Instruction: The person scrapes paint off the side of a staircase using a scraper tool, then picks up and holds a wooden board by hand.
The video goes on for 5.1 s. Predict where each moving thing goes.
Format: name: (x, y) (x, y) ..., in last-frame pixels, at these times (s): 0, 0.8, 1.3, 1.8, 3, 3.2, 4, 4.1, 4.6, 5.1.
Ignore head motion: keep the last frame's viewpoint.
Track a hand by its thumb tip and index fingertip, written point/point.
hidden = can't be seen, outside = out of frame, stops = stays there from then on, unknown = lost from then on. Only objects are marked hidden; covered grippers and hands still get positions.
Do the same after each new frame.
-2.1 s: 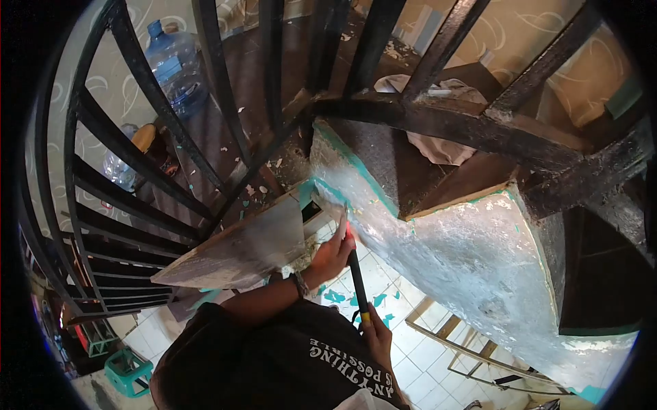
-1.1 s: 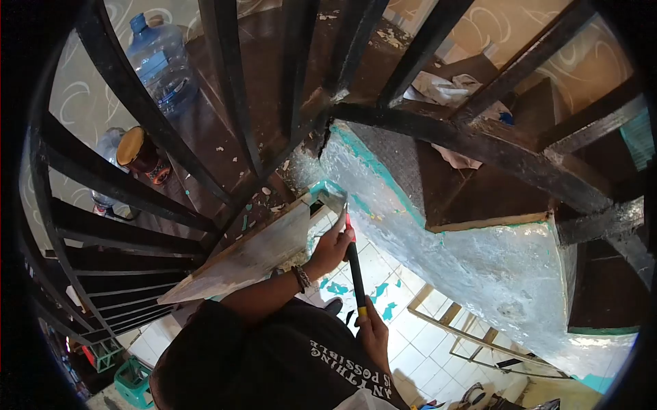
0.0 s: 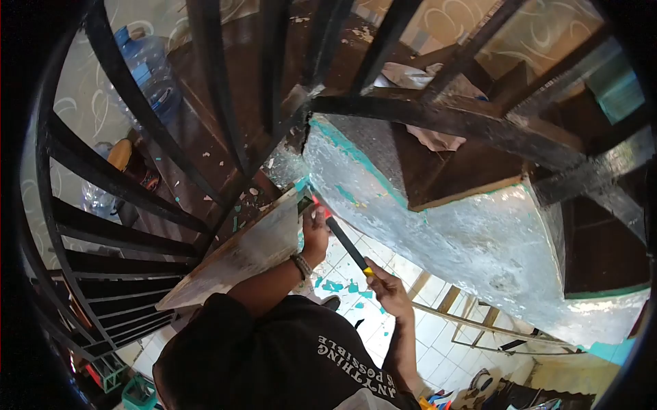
long-handled paint scraper: (341, 236) (370, 265) (371, 266) (368, 265) (368, 275) (355, 255) (332, 241) (331, 238) (329, 236) (326, 235)
left hand: (323, 207)/(326, 206) (363, 231)/(370, 243) (365, 233)/(370, 245) (363, 231)/(369, 245) (284, 224)/(274, 209) (267, 228)/(257, 211) (266, 227)/(257, 220) stops
right hand: (370, 277)/(369, 258) (388, 322)/(389, 307) (388, 326)/(388, 311) (386, 325)/(387, 310) (396, 325)/(397, 309) (383, 301)/(380, 287) (351, 282)/(353, 268) (352, 279)/(354, 265) (348, 274)/(349, 261) (349, 276)/(349, 261)

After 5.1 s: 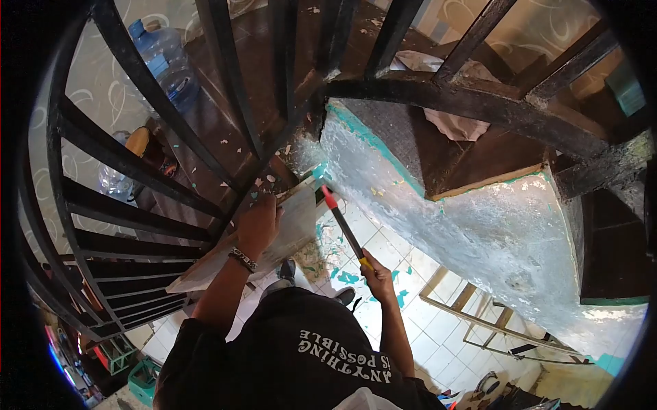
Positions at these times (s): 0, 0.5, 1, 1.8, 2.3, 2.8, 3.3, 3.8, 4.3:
long-handled paint scraper: (342, 223) (359, 293) (386, 284) (381, 267) (333, 222) (318, 198) (300, 228) (357, 245) (356, 267)
angled wooden board: (261, 236) (273, 241) (290, 297) (307, 313) (279, 316) (272, 329) (271, 329) (267, 316) (295, 312)
left hand: (281, 212)/(270, 204) (270, 242)/(263, 227) (320, 306)/(313, 299) (328, 324)/(325, 317) (323, 321)/(318, 320) (323, 333)/(321, 332) (321, 330)/(318, 328) (309, 311)/(306, 306) (324, 332)/(322, 325)
right hand: (363, 267)/(364, 252) (367, 322)/(368, 318) (392, 309)/(392, 312) (388, 293)/(389, 286) (349, 238)/(347, 224) (323, 209)/(323, 201) (320, 229)/(319, 220) (368, 270)/(367, 268) (362, 266)/(352, 263)

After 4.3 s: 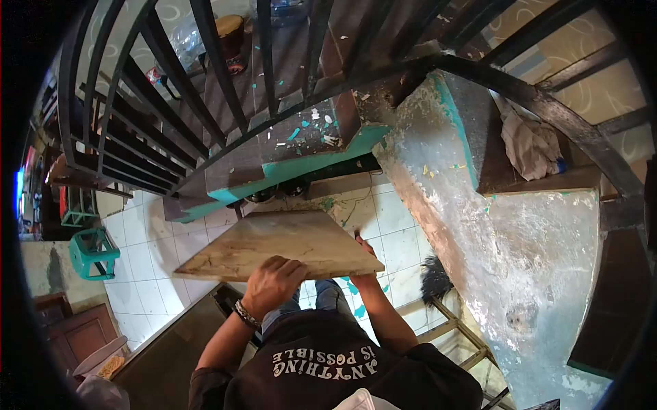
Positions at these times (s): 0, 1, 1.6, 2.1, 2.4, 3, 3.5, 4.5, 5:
long-handled paint scraper: (359, 241) (386, 245) (371, 258) (367, 255) (356, 261) (336, 244) (271, 219) (248, 224) (276, 230)
angled wooden board: (282, 244) (305, 251) (282, 248) (252, 251) (243, 252) (231, 249) (227, 263) (223, 280) (230, 285)
left hand: (300, 279)/(304, 270) (207, 265)/(210, 262) (317, 287)/(315, 272) (243, 260)/(234, 247) (211, 266)/(201, 258) (179, 279)/(164, 276) (183, 298)/(172, 287) (168, 323)/(158, 321) (228, 297)/(209, 295)
right hand: (366, 243)/(358, 235) (387, 250)/(384, 251) (371, 262)/(367, 262) (356, 291)/(356, 282) (346, 293)/(347, 289) (333, 279)/(337, 276) (288, 254)/(287, 237) (266, 258)/(273, 246) (292, 261)/(296, 249)

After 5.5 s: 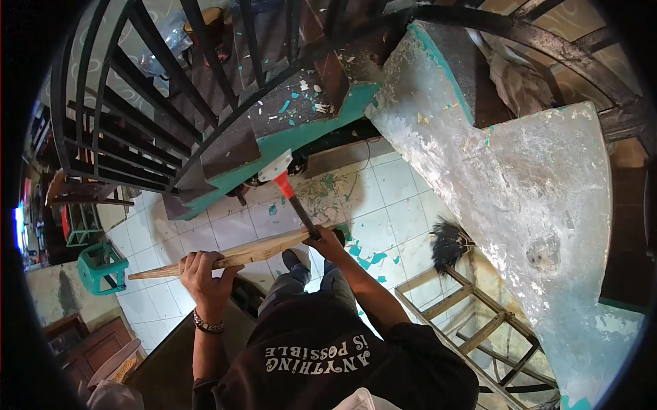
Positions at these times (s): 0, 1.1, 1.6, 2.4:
long-handled paint scraper: (296, 203) (304, 190) (266, 215) (353, 218)
angled wooden board: (241, 256) (265, 219) (260, 220) (257, 220)
left hand: (240, 261)/(219, 260) (222, 254)/(216, 252) (240, 241)/(237, 236) (210, 259)/(214, 255)
right hand: (303, 241)/(305, 229) (317, 211)/(318, 197) (289, 230)/(289, 221) (335, 215)/(336, 215)

